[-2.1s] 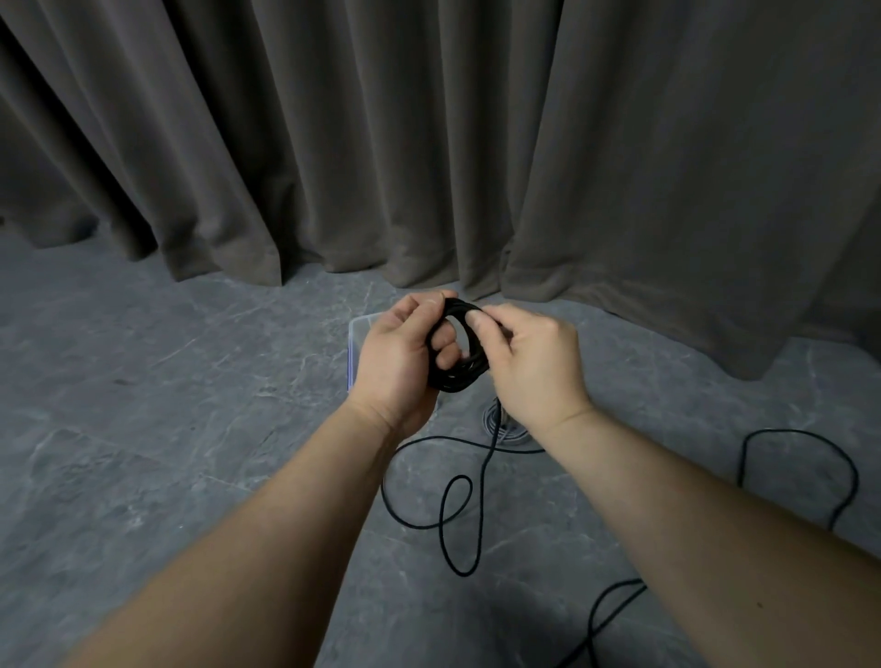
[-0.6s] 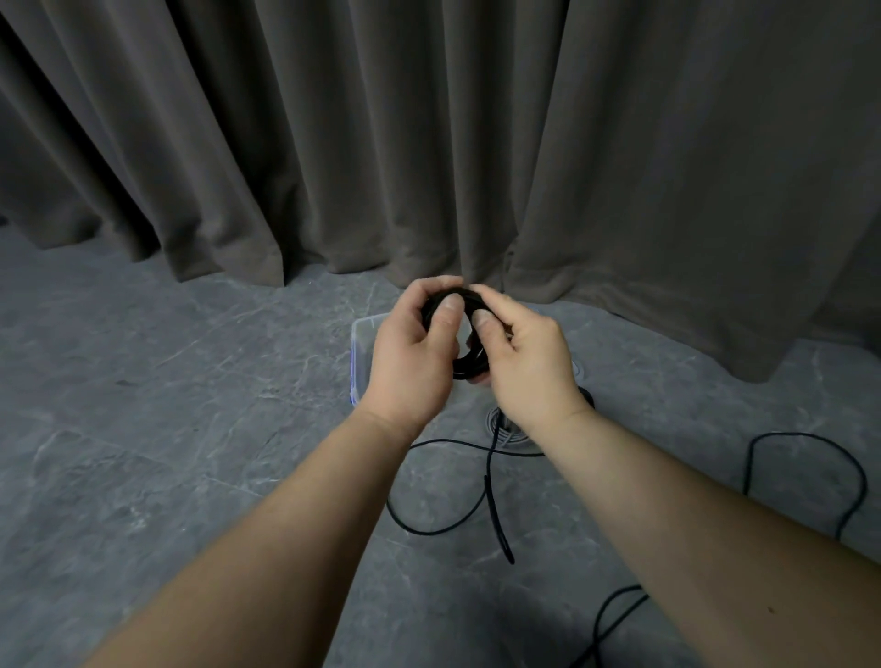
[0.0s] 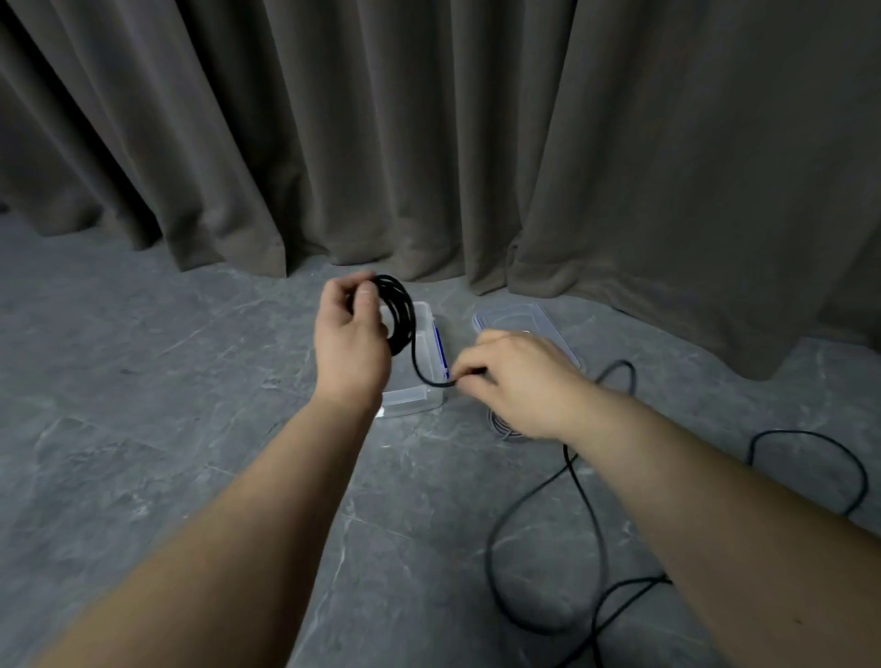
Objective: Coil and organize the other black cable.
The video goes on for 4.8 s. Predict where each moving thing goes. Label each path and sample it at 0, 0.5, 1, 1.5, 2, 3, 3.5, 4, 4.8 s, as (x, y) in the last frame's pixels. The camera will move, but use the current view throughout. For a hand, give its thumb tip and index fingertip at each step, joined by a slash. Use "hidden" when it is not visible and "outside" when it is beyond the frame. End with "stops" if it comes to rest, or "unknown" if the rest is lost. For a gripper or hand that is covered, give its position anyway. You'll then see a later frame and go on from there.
black USB cable with strap: (387, 315) (465, 359) (451, 342) (464, 337) (461, 228) hidden hidden hidden hidden
left hand: (363, 284)/(375, 278) (432, 296)/(469, 313) (420, 298)/(442, 301) (441, 293)/(459, 290) (424, 169)/(456, 159) unknown
right hand: (459, 373)/(447, 378) (440, 315)/(492, 323) (470, 303)/(452, 293) (479, 310)/(462, 289) (476, 212)/(461, 172) unknown

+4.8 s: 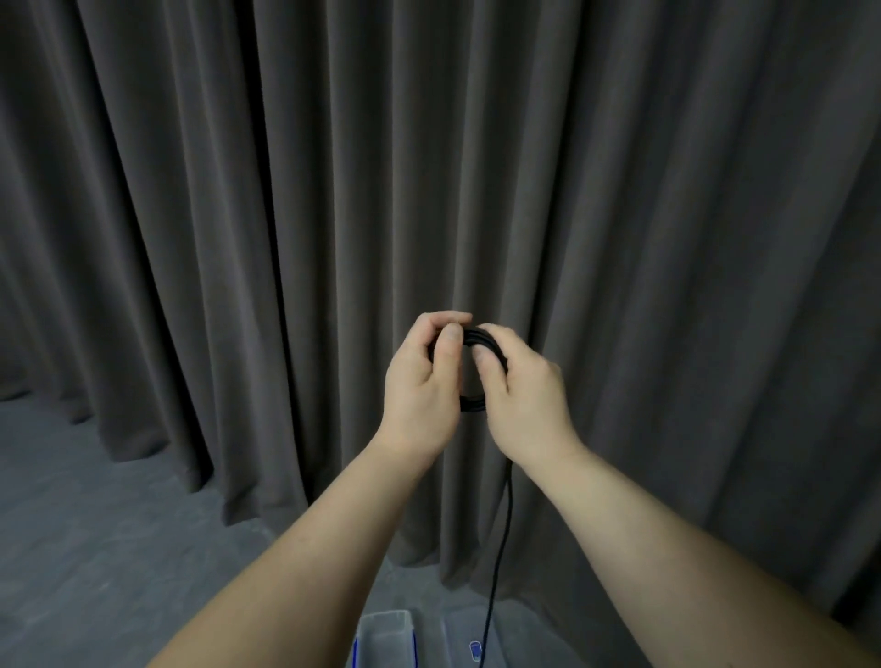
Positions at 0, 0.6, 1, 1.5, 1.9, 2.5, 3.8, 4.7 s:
black USB cable with strap: (471, 368) (465, 358) (400, 340) (393, 332) (439, 368) (427, 356) (423, 355) (394, 337)
left hand: (449, 326)/(473, 323) (443, 321)/(467, 306) (370, 296)/(397, 297) (362, 293)/(392, 290) (412, 314)/(450, 327) (406, 304)/(435, 315) (402, 302)/(433, 308) (368, 286)/(393, 291)
right hand: (481, 345)/(471, 326) (481, 328)/(463, 310) (453, 417)/(451, 388) (411, 383)/(382, 385) (411, 336)/(454, 332) (442, 321)/(444, 321) (406, 348)/(428, 340) (466, 334)/(470, 323)

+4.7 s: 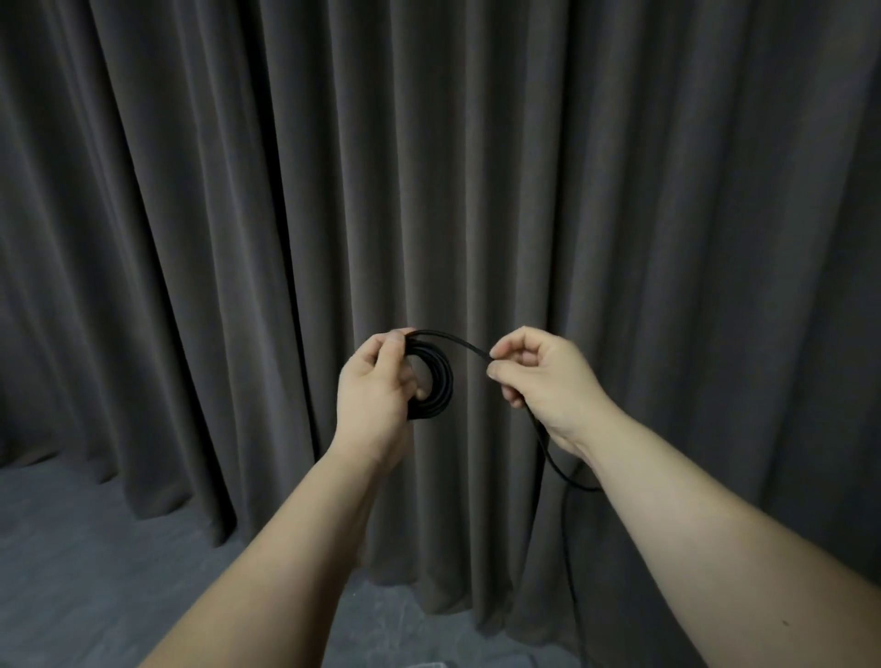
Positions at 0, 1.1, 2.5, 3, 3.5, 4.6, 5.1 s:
black USB cable with strap: (423, 379) (448, 401) (451, 382) (452, 379) (466, 373) (467, 363) (412, 340)
left hand: (396, 334)/(419, 336) (420, 349)/(449, 355) (455, 361)/(449, 338) (441, 341)/(448, 333) (441, 318)/(456, 340) (450, 321)/(466, 310) (387, 304)/(404, 294)
right hand: (489, 370)/(492, 361) (424, 371)/(466, 371) (466, 351)/(465, 351) (476, 331)/(463, 334) (468, 339)/(451, 325) (493, 324)/(464, 319) (437, 406)/(442, 338)

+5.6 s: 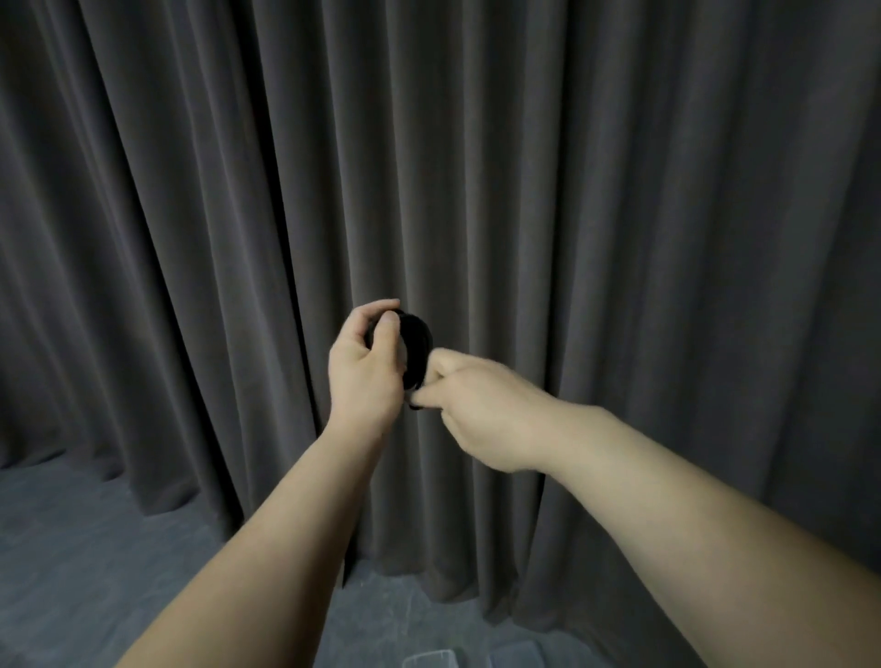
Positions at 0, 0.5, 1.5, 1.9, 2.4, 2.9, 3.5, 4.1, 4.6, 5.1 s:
black USB cable with strap: (409, 350) (442, 378) (427, 358) (428, 358) (434, 341) (433, 340) (435, 354) (441, 369) (448, 369) (462, 358)
left hand: (388, 313)/(403, 303) (408, 316)/(450, 336) (397, 316)/(418, 315) (403, 308)/(418, 312) (407, 301)/(420, 294) (399, 302)/(415, 297) (415, 307)/(428, 305) (420, 318)/(449, 315) (422, 320)/(440, 322) (433, 313)/(468, 320)
right hand: (437, 396)/(409, 404) (439, 355)/(438, 349) (473, 382)/(446, 375) (457, 361)/(457, 351) (433, 374)/(442, 376) (429, 372)/(447, 382) (435, 367)/(428, 366) (448, 351)/(460, 342) (449, 344)/(432, 300) (474, 338)/(465, 301)

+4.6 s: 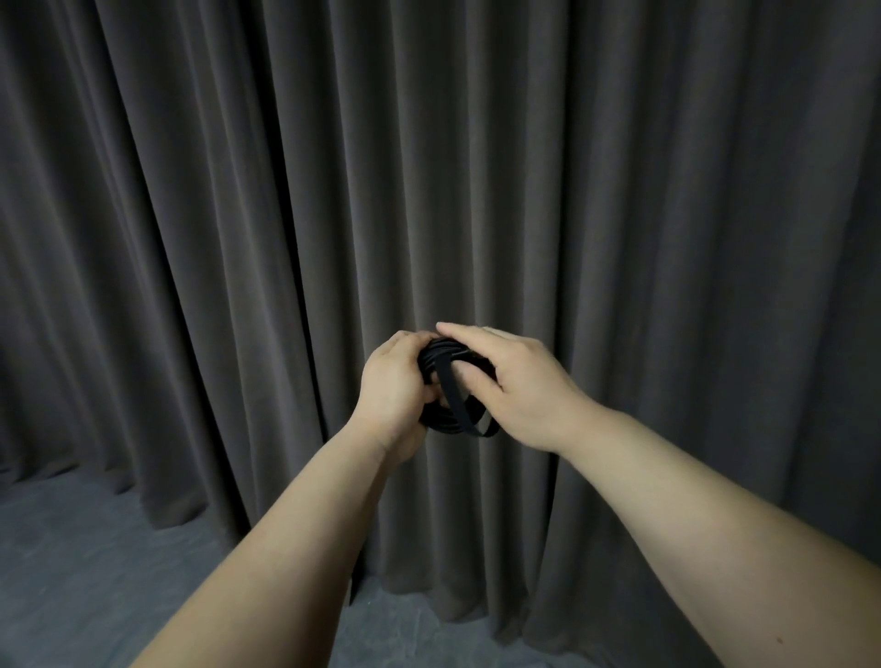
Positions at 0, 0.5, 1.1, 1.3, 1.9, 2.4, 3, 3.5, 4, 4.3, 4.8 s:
black USB cable with strap: (453, 386) (466, 375) (451, 387) (453, 392) (460, 396) (474, 405) (462, 404) (459, 393) (472, 393) stops
left hand: (427, 337)/(445, 339) (438, 331)/(472, 337) (426, 334)/(431, 361) (434, 338)/(436, 364) (450, 344)/(452, 359) (468, 350)/(464, 373) (456, 353)/(453, 373) (450, 339)/(448, 365) (464, 337)/(460, 362) stops
right hand: (454, 361)/(437, 317) (478, 355)/(469, 318) (457, 373)/(446, 336) (463, 360)/(448, 355) (455, 339)/(452, 339) (470, 325)/(471, 329) (497, 311)/(501, 310) (477, 338)/(472, 329) (466, 379)/(464, 367) (476, 373)/(483, 364) (470, 392)/(460, 351)

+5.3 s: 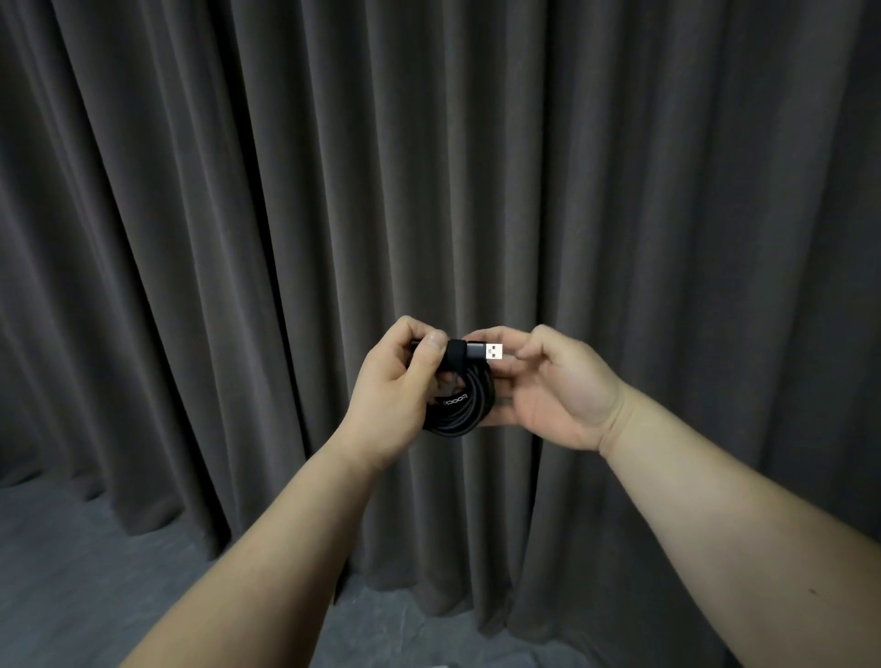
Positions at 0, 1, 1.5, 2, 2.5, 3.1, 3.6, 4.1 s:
black USB cable with strap: (454, 393) (455, 412) (455, 420) (447, 400) (455, 404) (467, 406) (471, 413) (485, 424)
left hand: (441, 329)/(441, 355) (465, 350)/(464, 368) (467, 356)/(465, 374) (447, 344)/(446, 363) (473, 384)/(458, 366) (482, 389)/(470, 367) (486, 399)/(473, 378) (505, 414)/(491, 392)
right hand: (504, 362)/(453, 349) (483, 384)/(485, 360) (486, 384)/(492, 362) (468, 376)/(453, 359) (483, 347)/(464, 352) (501, 374)/(475, 378) (486, 367)/(461, 365) (497, 356)/(485, 335)

